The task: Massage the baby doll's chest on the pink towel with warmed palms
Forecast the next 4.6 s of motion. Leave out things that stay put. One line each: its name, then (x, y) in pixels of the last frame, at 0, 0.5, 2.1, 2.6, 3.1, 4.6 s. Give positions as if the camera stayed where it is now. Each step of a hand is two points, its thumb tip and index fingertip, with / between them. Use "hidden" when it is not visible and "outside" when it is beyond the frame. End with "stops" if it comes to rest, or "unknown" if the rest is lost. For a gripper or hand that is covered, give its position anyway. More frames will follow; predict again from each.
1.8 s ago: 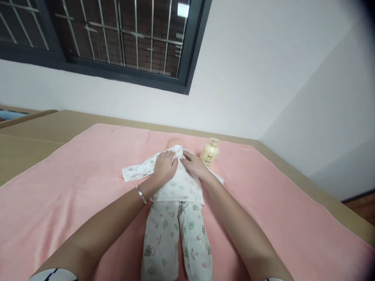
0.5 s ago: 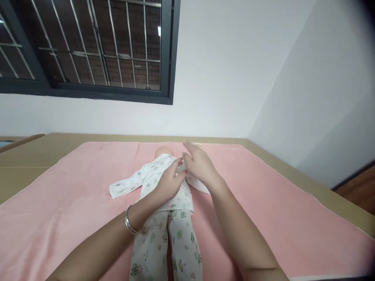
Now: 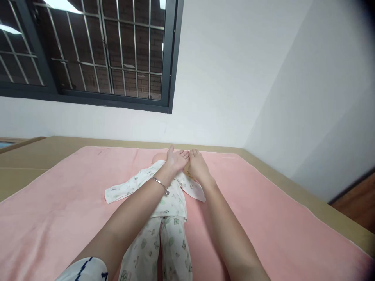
baby doll in patterned white pajamas: (166, 203) (166, 203) (166, 203) (166, 203) (166, 203) (159, 199)
left hand: (174, 144)/(184, 150) (166, 151)/(179, 153) unknown

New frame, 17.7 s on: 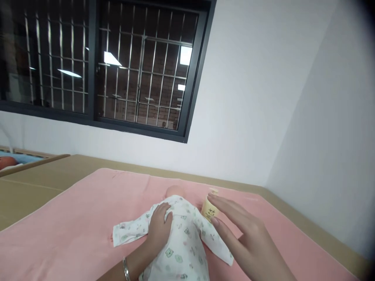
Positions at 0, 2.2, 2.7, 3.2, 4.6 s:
baby doll in patterned white pajamas: (179, 258) (169, 263) stops

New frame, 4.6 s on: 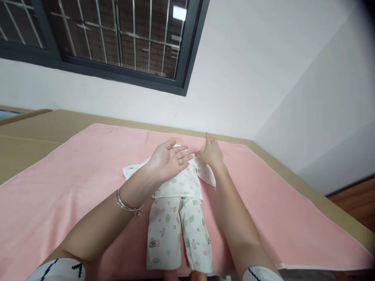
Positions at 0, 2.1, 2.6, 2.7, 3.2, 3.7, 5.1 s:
left hand: (177, 142)/(187, 148) (215, 194)/(219, 165) unknown

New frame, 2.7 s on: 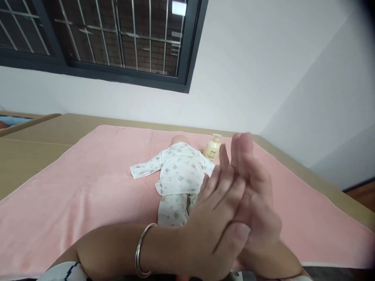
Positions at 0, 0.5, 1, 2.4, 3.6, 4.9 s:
left hand: (254, 221)/(248, 176) (175, 148)/(180, 151) (174, 151)/(179, 154) (178, 154)/(177, 149) (177, 154)/(176, 148) (179, 154)/(177, 152)
right hand: (238, 187)/(239, 146) (179, 159)/(174, 151) (179, 159)/(175, 150) (183, 153)/(184, 147) (184, 151)/(183, 150) (185, 157)/(183, 158)

